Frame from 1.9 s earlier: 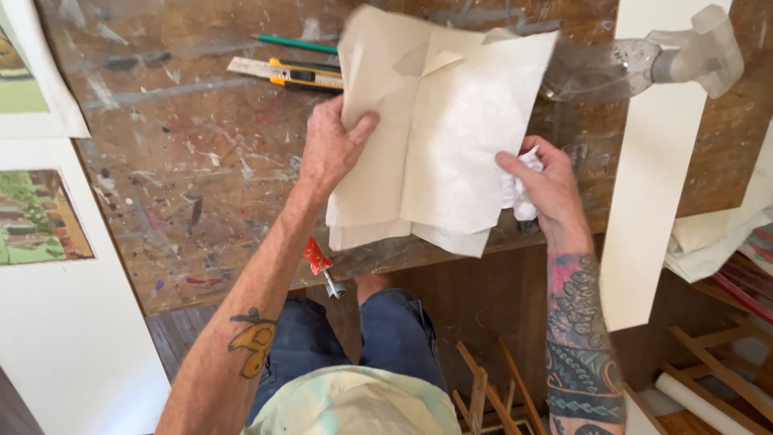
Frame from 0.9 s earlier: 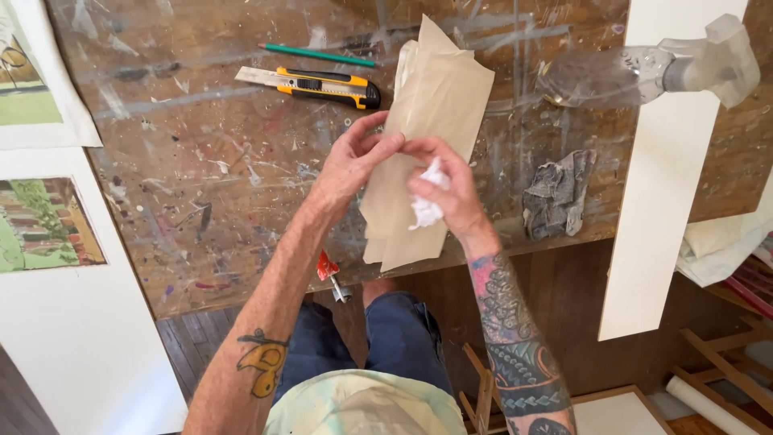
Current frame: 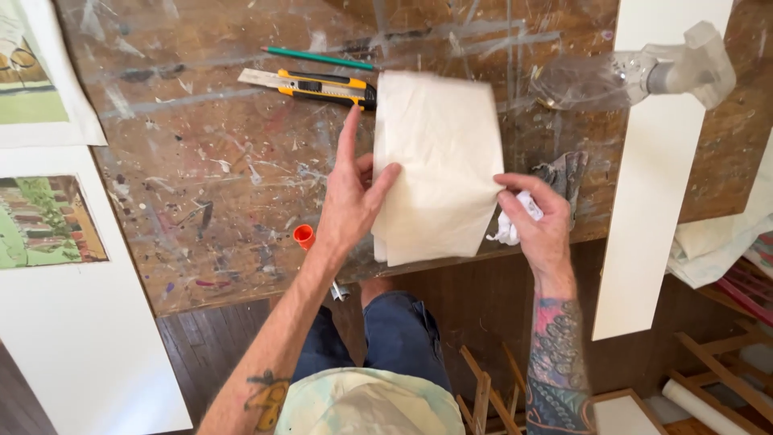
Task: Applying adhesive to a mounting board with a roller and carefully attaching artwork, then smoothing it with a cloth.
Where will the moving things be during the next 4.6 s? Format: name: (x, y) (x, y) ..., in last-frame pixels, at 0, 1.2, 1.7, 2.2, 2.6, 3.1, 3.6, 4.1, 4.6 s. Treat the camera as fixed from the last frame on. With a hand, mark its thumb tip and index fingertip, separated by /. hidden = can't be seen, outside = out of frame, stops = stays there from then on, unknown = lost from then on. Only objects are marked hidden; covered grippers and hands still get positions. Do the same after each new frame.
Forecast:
cream folded cloth: (437, 167) (248, 273) (120, 318) (8, 274) outside outside (6, 187) (4, 192) outside
crumpled white tissue: (513, 219) (335, 273) (181, 290) (94, 291) (40, 213) (29, 208) (54, 199) (40, 199) (41, 193)
left hand: (392, 169)/(360, 118) (215, 292)/(223, 288) (69, 341)/(77, 328) outside outside outside (36, 194)/outside (44, 194)/(0, 184) (41, 191)/outside
right hand: (491, 202)/(500, 181) (289, 269)/(287, 229) (151, 257)/(147, 269) (66, 276)/(64, 254) (29, 216)/(23, 209) (21, 214)/(9, 201) (42, 201)/(34, 188) (28, 203)/(16, 188) (29, 194)/(25, 186)

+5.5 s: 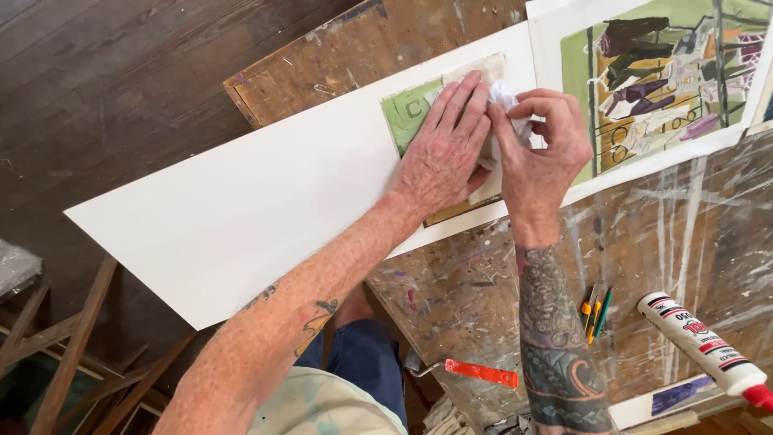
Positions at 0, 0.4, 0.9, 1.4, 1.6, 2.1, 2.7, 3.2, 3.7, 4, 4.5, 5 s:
cream folded cloth: (488, 133) (490, 143) (486, 145) (489, 149) (488, 154) (482, 150) (482, 148) (483, 137) (488, 155) (495, 145) (479, 150) (481, 166)
crumpled white tissue: (507, 109) (495, 103) (492, 70) (490, 79) (482, 78) (492, 127) (486, 107) (528, 245) (527, 261) (501, 174) (501, 167) (513, 108)
left hand: (490, 168)/(484, 99) (495, 165)/(478, 110) (495, 173)/(473, 109) (493, 173)/(474, 112) (489, 174)/(471, 111) (492, 168)/(468, 111) (491, 182)/(473, 103) (489, 175)/(464, 108) (492, 185)/(484, 118) (487, 188)/(488, 124) (479, 193)/(486, 118) (483, 203)/(484, 111)
right hand: (497, 103)/(514, 114) (493, 119)/(492, 106) (493, 75)/(493, 72) (496, 83)/(491, 81) (484, 95)/(482, 88) (486, 156)/(484, 147) (484, 128)/(484, 129) (541, 221)/(527, 216) (547, 244)/(534, 232) (519, 179)/(514, 174) (489, 194)/(483, 178) (494, 148)/(487, 131)

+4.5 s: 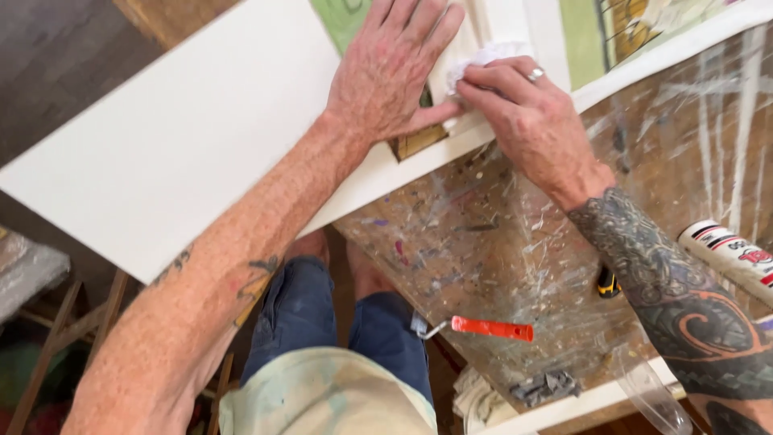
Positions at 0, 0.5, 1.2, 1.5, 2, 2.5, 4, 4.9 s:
cream folded cloth: (457, 48) (460, 67) (456, 75) (470, 44) (467, 45) (460, 41) (411, 63) (415, 80)
crumpled white tissue: (483, 60) outside outside (487, 106) (462, 186) (438, 170) (401, 195) (418, 34)
left hand: (465, 107)/(459, 0) (469, 118)/outside (471, 123)/outside (469, 128)/outside (454, 87)/outside (422, 23)/outside (403, 112)/(400, 55) (409, 133)/(393, 23)
right hand: (472, 100)/(462, 80) (469, 32)/(458, 10) (467, 69)/(449, 51) (485, 139)/(473, 120) (464, 142)/(496, 105) (449, 127)/(446, 112) (400, 152)/(397, 143) (427, 61)/(417, 57)

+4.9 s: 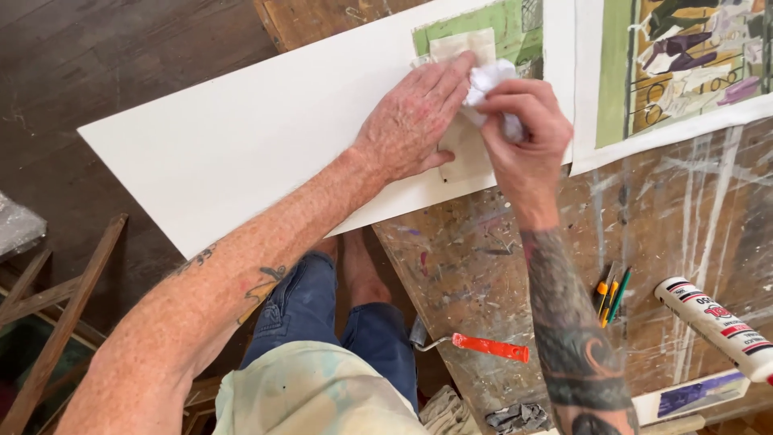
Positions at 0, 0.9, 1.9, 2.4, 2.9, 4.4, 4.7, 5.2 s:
cream folded cloth: (469, 121) (474, 107) (467, 127) (468, 101) (472, 105) (517, 97) (498, 137) (469, 133)
crumpled white tissue: (490, 88) (477, 161) (459, 151) (450, 145) (451, 166) (509, 202) (461, 255) (487, 204)
left hand: (452, 163)/(464, 74) (452, 167)/(469, 68) (453, 155)/(479, 62) (437, 179)/(466, 67) (438, 146)/(471, 58) (478, 147)/(442, 85) (466, 165)/(464, 146) (451, 114)/(436, 69)
right hand: (492, 109)/(487, 105) (483, 186)/(470, 165) (456, 119)/(459, 117) (462, 157)/(453, 149) (466, 187)/(454, 180) (511, 150)/(507, 152) (479, 204)/(486, 206) (479, 147)/(485, 153)

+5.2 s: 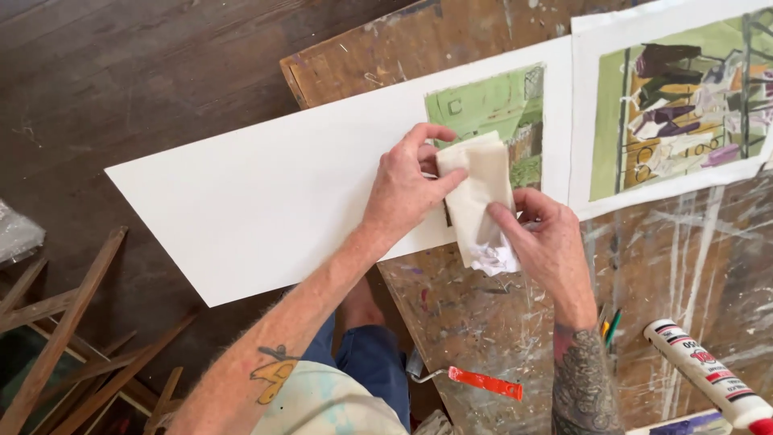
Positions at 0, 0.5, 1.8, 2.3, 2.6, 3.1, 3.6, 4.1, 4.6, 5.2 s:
cream folded cloth: (479, 193) (469, 144) (470, 119) (464, 130) (462, 118) (464, 120) (460, 112) (445, 136) (459, 122) (442, 157)
crumpled white tissue: (494, 257) (479, 208) (474, 145) (451, 161) (450, 157) (450, 155) (440, 139) (430, 90) (440, 150) (423, 95)
left hand: (464, 175)/(452, 134) (446, 171)/(454, 149) (452, 192)/(460, 125) (460, 207)/(462, 201) (481, 244)/(481, 197) (491, 249)/(475, 197) (491, 252)/(479, 196) (488, 252)/(482, 188) (494, 267)/(482, 200) (494, 265)/(479, 197)
right hand: (489, 206)/(493, 209) (472, 165)/(478, 170) (476, 176)/(457, 170) (467, 172)/(455, 170) (463, 171)/(449, 169) (464, 167)/(448, 169) (452, 152)/(439, 153) (441, 105)/(432, 100) (455, 156)/(439, 155) (442, 94)/(428, 84)

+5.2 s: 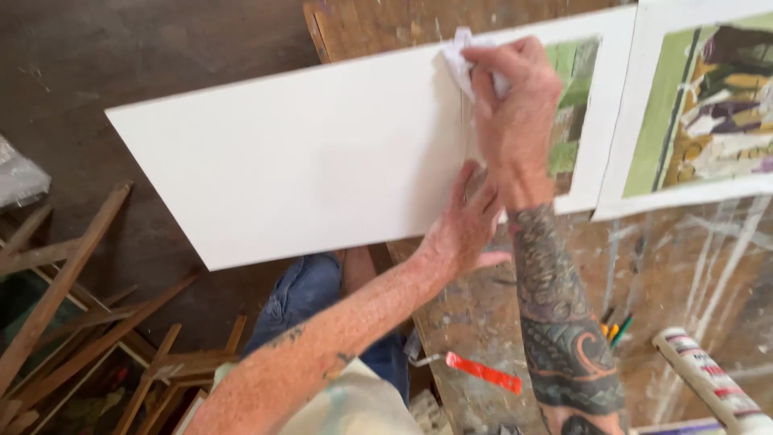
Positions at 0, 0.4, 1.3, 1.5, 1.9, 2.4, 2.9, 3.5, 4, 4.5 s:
cream folded cloth: (472, 133) (487, 102) (491, 111) (485, 104) (489, 114) (496, 104) (478, 103) (474, 111) (495, 107) (496, 108)
crumpled white tissue: (464, 60) (505, 108) (531, 57) (511, 99) (526, 47) (516, 150) (492, 122) (482, 136) (505, 157) (501, 161)
left hand: (513, 253)/(505, 181) (515, 247)/(504, 176) (513, 242)/(511, 168) (515, 245)/(507, 177) (511, 241)/(509, 168) (513, 217)/(521, 172) (493, 177)/(509, 158) (479, 182)/(496, 166) (484, 187)/(500, 166) (477, 183)/(478, 187)
right hand: (485, 60)/(470, 48) (504, 126)/(499, 108) (521, 76)/(516, 63) (514, 118)/(506, 106) (519, 64)/(515, 51) (521, 109)/(530, 81) (487, 87)/(478, 60) (496, 96)/(463, 66) (521, 108)/(512, 71) (508, 128)/(531, 106)

